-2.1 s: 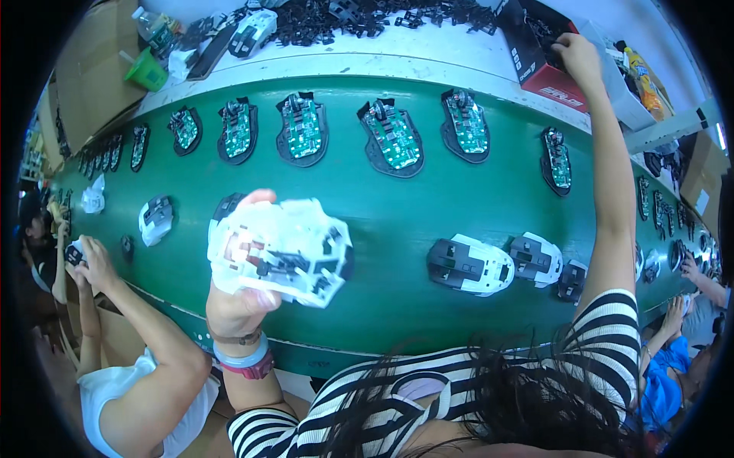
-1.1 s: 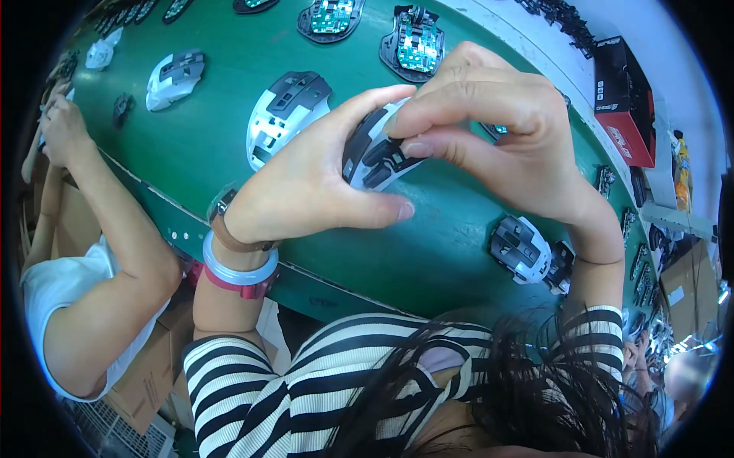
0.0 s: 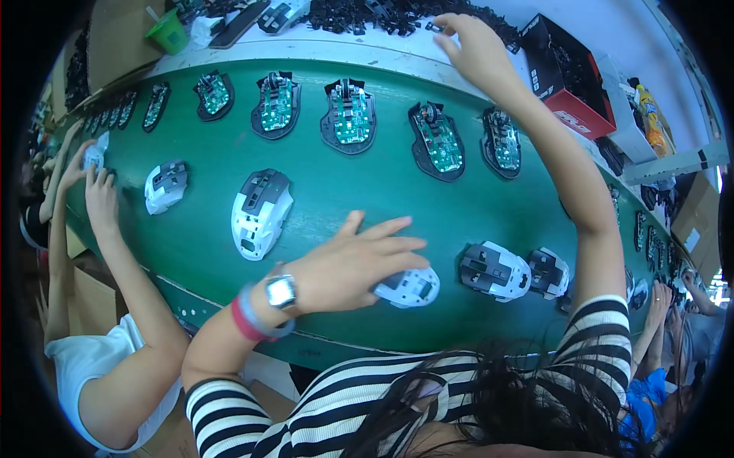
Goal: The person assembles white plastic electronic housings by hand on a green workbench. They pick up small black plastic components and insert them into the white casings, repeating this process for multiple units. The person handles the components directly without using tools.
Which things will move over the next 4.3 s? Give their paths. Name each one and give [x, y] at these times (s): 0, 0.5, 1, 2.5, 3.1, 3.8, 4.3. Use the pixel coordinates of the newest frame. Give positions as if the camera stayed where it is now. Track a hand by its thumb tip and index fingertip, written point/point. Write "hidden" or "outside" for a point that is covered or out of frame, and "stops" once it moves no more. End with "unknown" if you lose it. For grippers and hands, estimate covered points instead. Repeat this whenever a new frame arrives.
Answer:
white and grey mouse shell: [407, 284] [389, 272] stops
white and grey mouse shell: [260, 213] [242, 197] [298, 192] [276, 198] [256, 206] [250, 192] [266, 198]
black plastic insert: [436, 26] [438, 55] [322, 183] [299, 187] [291, 200] hidden hidden
left hand: [366, 299]/[414, 258] [250, 209]/[244, 171] [308, 203]/[319, 144] [293, 205]/[294, 168] [283, 219]/[278, 169] [294, 225]/[257, 154] [264, 210]/[250, 173]
right hand: [429, 50]/[428, 34] [433, 64]/[437, 51] [343, 190]/[334, 174] [325, 206]/[296, 188] [311, 225]/[285, 197] [532, 52]/[526, 56] [584, 61]/[592, 57]

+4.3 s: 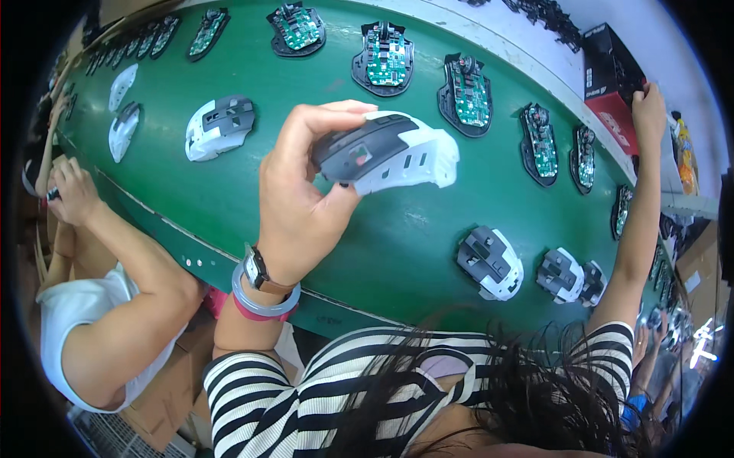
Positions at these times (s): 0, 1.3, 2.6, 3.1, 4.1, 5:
white and grey mouse shell: [388, 155] [363, 152] [340, 137] [450, 210] [456, 219] [456, 219]
white and grey mouse shell: hidden hidden outside outside [336, 80] [325, 92]
black plastic side-button piece: [646, 88] [394, 170] [344, 149] hidden hidden hidden
black plastic insert: hidden hidden hidden hidden outside [371, 259]
left hand: [360, 168]/[358, 120] [352, 169]/[374, 122] [351, 160]/[311, 88] [365, 27]/outside [264, 62]/[329, 54] [313, 143]/[283, 38]
right hand: [640, 87]/[647, 85] [421, 171]/[406, 156] [362, 163]/[355, 110] [441, 254]/[452, 189] [501, 2]/outside [601, 57]/[601, 41]

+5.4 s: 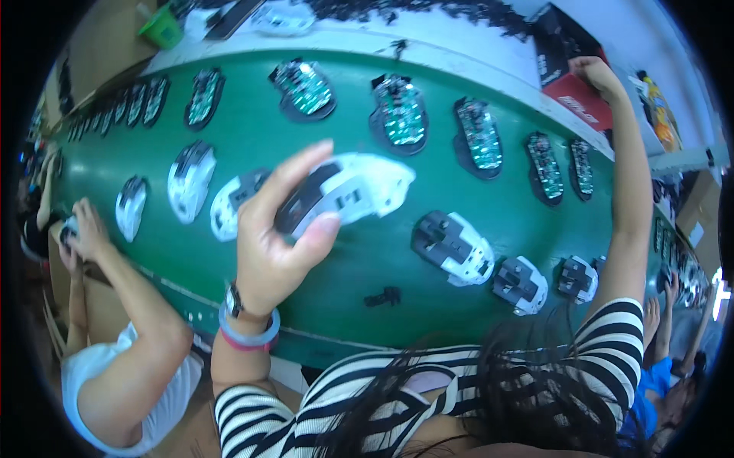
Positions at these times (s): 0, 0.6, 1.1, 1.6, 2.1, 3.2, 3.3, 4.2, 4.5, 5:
white and grey mouse shell: [344, 192] [333, 174] [294, 171] [274, 171] [267, 167] [273, 180] [273, 179] [275, 190] [396, 229] [378, 241]
white and grey mouse shell: [236, 204] [236, 204] [236, 204] [236, 204] [236, 204] [236, 204] [236, 204] [236, 204] [236, 204] [196, 184]
black plastic insert: [383, 298] [383, 298] [383, 298] [383, 298] [383, 298] [383, 298] [383, 298] [383, 298] [397, 308] [317, 175]
black plastic side-button piece: hidden hidden [303, 147] [350, 206] [360, 211] [299, 178] [297, 179] [301, 210] hidden hidden
black plastic side-button piece: hidden hidden [304, 136] [333, 164] stops
left hand: [338, 216]/[326, 147] [331, 199]/[321, 145] [333, 193]/[301, 137] [293, 194]/[276, 145] [292, 189]/[269, 132] [315, 207]/[285, 136] [314, 211]/[285, 136] [297, 225]/[256, 124] [370, 236]/[419, 178] [209, 186]/[201, 148]
right hand: [584, 74]/[580, 72] [604, 73]/[603, 66] [348, 145]/[310, 113] [428, 155]/[399, 121] [394, 204]/[362, 189] [310, 188]/[320, 160] [309, 187]/[321, 159] [329, 214]/[310, 139] [438, 326]/[417, 302] [364, 195]/[337, 174]

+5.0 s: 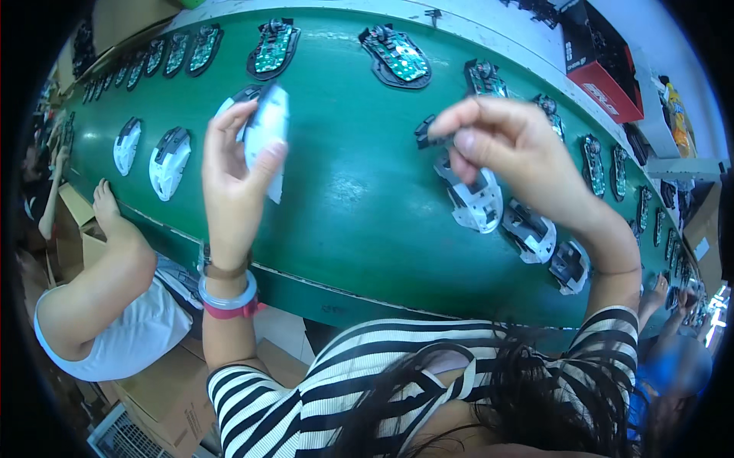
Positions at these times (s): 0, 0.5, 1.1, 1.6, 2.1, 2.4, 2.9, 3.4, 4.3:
white and grey mouse shell: [267, 135] [328, 127] [314, 127] [318, 134] [285, 124] [293, 137] [298, 113] [296, 92] [282, 124]
black plastic insert: [430, 132] [351, 130] [324, 122] [326, 126] [299, 116] [292, 125] [303, 131] hidden hidden
left hand: [281, 139]/[272, 100] [328, 134]/[355, 91] [324, 154]/[332, 92] [326, 165]/[329, 96] [299, 133]/[307, 108] [299, 142]/[310, 120] [311, 168]/[302, 86] [307, 146]/[285, 63] [306, 148]/[289, 98]
right hand: [458, 158]/[434, 136] [384, 141]/[369, 112] [363, 133]/[359, 112] [371, 147]/[374, 136] [349, 131]/[310, 117] [349, 150]/[319, 126] [349, 152]/[299, 113] [589, 57]/[588, 59] [322, 97]/[308, 88]

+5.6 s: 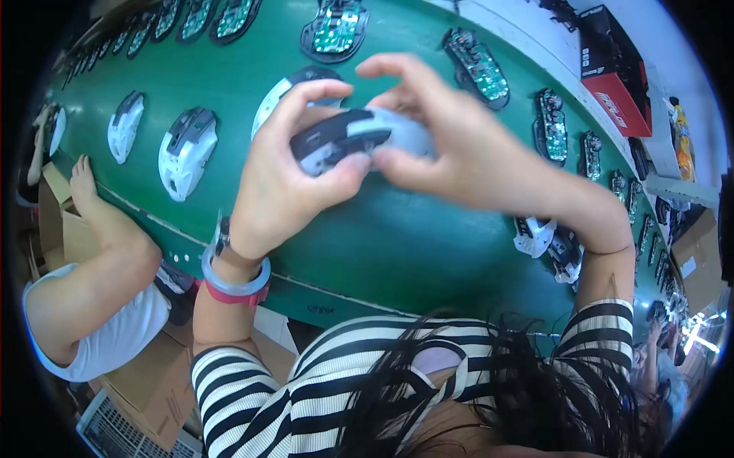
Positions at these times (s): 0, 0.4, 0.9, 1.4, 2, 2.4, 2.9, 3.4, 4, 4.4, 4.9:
white and grey mouse shell: [361, 140] [402, 211] stops
white and grey mouse shell: [290, 94] [290, 94] [250, 110] [280, 102] [275, 105] [269, 110] [263, 118] [254, 127] [259, 137] [259, 127] [248, 130]
black plastic side-button piece: [517, 156] [517, 156] [517, 156] [517, 156] [517, 156] [517, 156] [517, 156] [517, 156] [517, 156] [529, 156] [539, 156]
black plastic insert: hidden outside [333, 64] [290, 98] [293, 101] [289, 106] [280, 113] [298, 112] [287, 115] [280, 117] [276, 120]
left hand: [366, 165]/[348, 90] [362, 195]/[393, 110] [194, 108]/[245, 75] [283, 121]/[279, 67] [272, 125]/[284, 80] [277, 131]/[287, 97] [266, 133]/[276, 104] [268, 136]/[274, 100] [267, 143]/[278, 112] [258, 131]/[272, 109] [225, 133]/[234, 97]
right hand: [382, 162]/[371, 87] [455, 2]/outside [374, 46]/[364, 31] [327, 89]/[323, 77] [323, 97]/[332, 76] [318, 111]/[314, 81] [307, 127]/[278, 94] [327, 135]/[288, 112] [317, 159]/[271, 123] [323, 143]/[265, 127] [298, 118]/[244, 99]

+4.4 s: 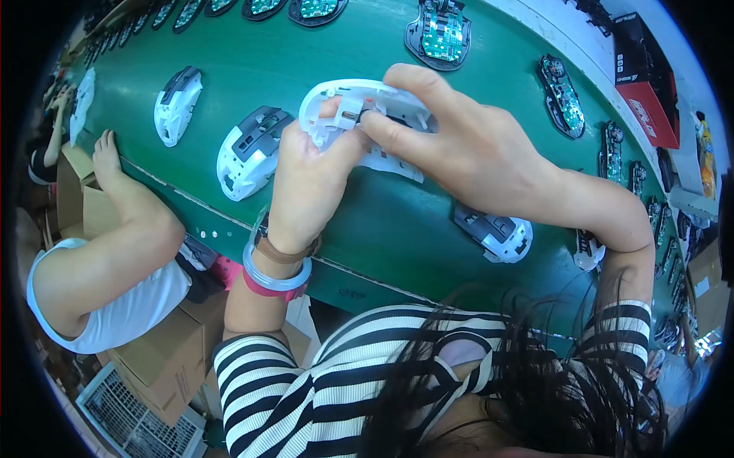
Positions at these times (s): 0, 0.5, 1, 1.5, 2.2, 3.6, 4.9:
white and grey mouse shell: [367, 126] [360, 127] [343, 95] [393, 71] [359, 50] [404, 126] [444, 195]
white and grey mouse shell: [251, 151] [251, 151] [251, 151] [251, 151] [251, 151] [251, 151] [350, 59]
black plastic side-button piece: [584, 177] [589, 176] [593, 175] [434, 92] [441, 65] hidden hidden
black plastic insert: [378, 116] [379, 119] [321, 120] hidden hidden hidden hidden
left hand: [363, 129]/[374, 108] [331, 127]/[335, 90] [342, 152]/[327, 64] [415, 136]/[386, 28] [379, 110]/[356, 22] [389, 169]/[419, 96] [315, 70]/[356, 26]
right hand: [421, 147]/[374, 127] [427, 131]/[392, 110] [588, 186]/[588, 164] [458, 170]/[445, 156] [450, 85]/[411, 40] [424, 161]/[415, 73] [422, 58]/[425, 34]

